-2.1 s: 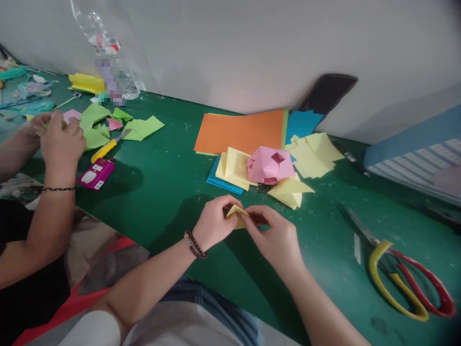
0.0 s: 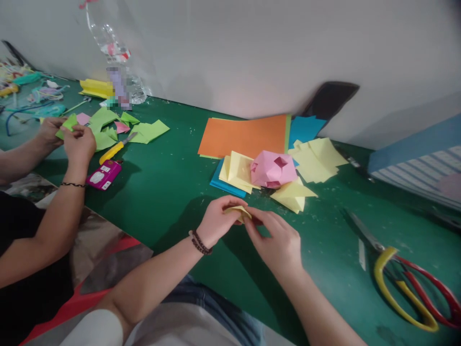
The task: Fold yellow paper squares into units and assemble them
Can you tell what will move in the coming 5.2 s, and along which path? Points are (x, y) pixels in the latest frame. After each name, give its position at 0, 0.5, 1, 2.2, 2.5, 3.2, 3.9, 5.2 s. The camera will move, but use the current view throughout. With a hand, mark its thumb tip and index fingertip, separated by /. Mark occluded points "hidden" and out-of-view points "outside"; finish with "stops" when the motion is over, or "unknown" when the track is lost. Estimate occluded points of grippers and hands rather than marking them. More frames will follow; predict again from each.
folded yellow paper unit: (238, 211) (240, 207) (258, 211) (248, 215) (247, 216) (250, 207) (252, 196) (249, 208)
left hand: (246, 211)/(247, 205) (249, 209)/(246, 200) (241, 205)/(246, 212) (248, 217)/(259, 205) (250, 216)/(263, 211) (241, 200)/(251, 205) (227, 188)/(237, 195) (248, 210)/(247, 187)
right hand: (250, 216)/(246, 209) (257, 218)/(249, 214) (275, 218)/(272, 220) (251, 222)/(249, 223) (250, 219)/(246, 217) (256, 208)/(256, 213) (267, 206)/(269, 210) (254, 212)/(256, 218)

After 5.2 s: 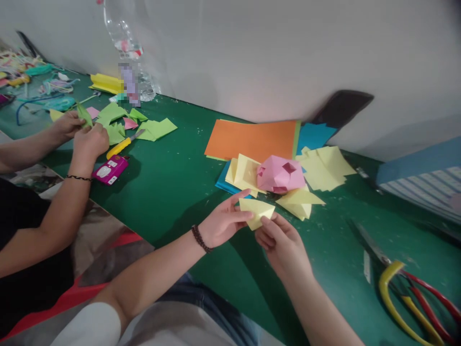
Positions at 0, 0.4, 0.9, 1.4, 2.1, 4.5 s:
folded yellow paper unit: (256, 211) (258, 220) (255, 218) (300, 200) (289, 199) (303, 201)
left hand: (256, 214)/(254, 191) (257, 218)/(258, 200) (255, 217)/(258, 203) (248, 207)/(254, 196) (249, 207)/(257, 199) (285, 202)/(288, 203)
right hand: (262, 216)/(262, 222) (259, 217)/(262, 224) (259, 216)/(261, 220) (302, 213)/(304, 223) (289, 212)/(291, 224) (300, 198)/(312, 193)

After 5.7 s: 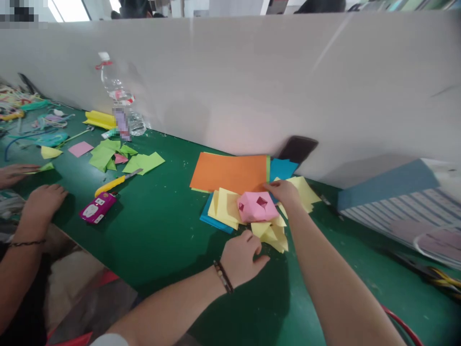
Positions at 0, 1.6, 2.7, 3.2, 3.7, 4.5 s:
orange-topped stack of large sheets: (230, 173) (163, 153) stops
bunch of yellow paper squares: (228, 206) (228, 206) (227, 205) (224, 206) (219, 207) (205, 195)
right hand: (264, 185)/(267, 187) (259, 251)/(246, 243) (231, 219)/(232, 213) (229, 213)/(229, 210) (225, 219)/(226, 217) (227, 215)/(226, 212)

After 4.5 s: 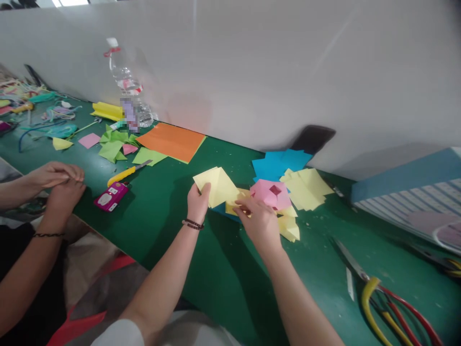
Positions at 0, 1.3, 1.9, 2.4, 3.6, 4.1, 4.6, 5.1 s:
bunch of yellow paper squares: (215, 185) (133, 216) (104, 155) stops
yellow paper square: hidden (240, 202) (240, 202) (240, 202) (240, 202) (242, 198) (242, 196) (225, 251)
pink origami ball: (271, 195) (271, 195) (271, 195) (271, 195) (264, 187) stops
left hand: (209, 183)/(208, 181) (146, 224)/(148, 214) (161, 224)/(168, 215) (225, 205)/(221, 193) (227, 203)/(230, 198) (230, 200)/(231, 195) (222, 190)/(227, 191) (207, 250)/(205, 244)
right hand: (238, 204)/(237, 202) (243, 250)/(240, 242) (244, 250)/(240, 245) (295, 208)/(308, 196) (276, 197)/(281, 184) (270, 233)/(270, 237) (270, 237)/(271, 239) (246, 261)/(236, 261)

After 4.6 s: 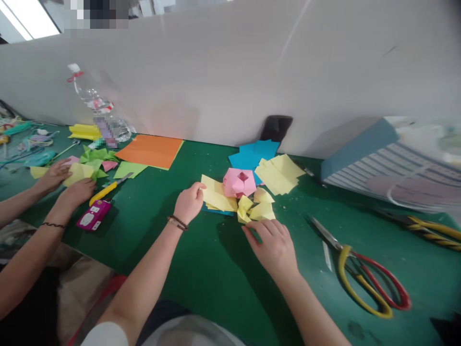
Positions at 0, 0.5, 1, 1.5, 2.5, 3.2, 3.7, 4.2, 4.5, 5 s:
yellow paper square: (218, 193) (207, 248) (216, 258) (215, 250) (215, 250) (215, 249) (214, 248) (216, 251) stops
left hand: (199, 191)/(205, 190) (190, 250)/(189, 246) (206, 269)/(211, 263) (205, 254)/(205, 239) (204, 252)/(210, 244) (204, 251)/(209, 243) (203, 254)/(208, 246) (203, 254)/(209, 245) (204, 254)/(208, 244) (199, 253)/(208, 246)
right hand: (246, 227)/(248, 229) (228, 254)/(218, 256) (237, 261)/(220, 254) (229, 253)/(219, 240) (224, 247)/(220, 243) (224, 247)/(220, 243) (223, 272)/(218, 254) (209, 299)/(207, 272) (220, 295)/(220, 276) (245, 279)/(245, 273)

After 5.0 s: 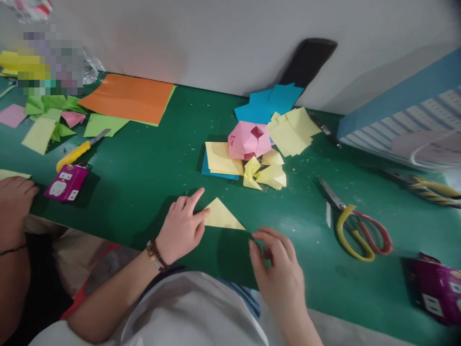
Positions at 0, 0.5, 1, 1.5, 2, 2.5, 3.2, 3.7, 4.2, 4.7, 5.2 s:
yellow paper square: (220, 216) (218, 213) (220, 216) (218, 219) (232, 220) (215, 240) (221, 227) (227, 230) (221, 226) (217, 220) (217, 221)
left hand: (201, 219)/(210, 212) (188, 215)/(211, 212) (191, 213)/(211, 212) (197, 220)/(211, 214) (208, 229)/(228, 214) (208, 222)/(215, 232) (216, 227)/(228, 223) (210, 238)/(216, 235) (210, 238)/(208, 241) (210, 225)/(205, 231) (206, 222)/(215, 214)
right hand: (252, 242)/(251, 236) (211, 222)/(211, 230) (190, 223)/(192, 230) (239, 226)/(241, 220) (234, 242)/(233, 247) (261, 237)/(249, 226) (233, 235)/(231, 228) (243, 231)/(237, 225) (242, 238)/(234, 236) (228, 222)/(226, 215) (225, 217)/(221, 211)

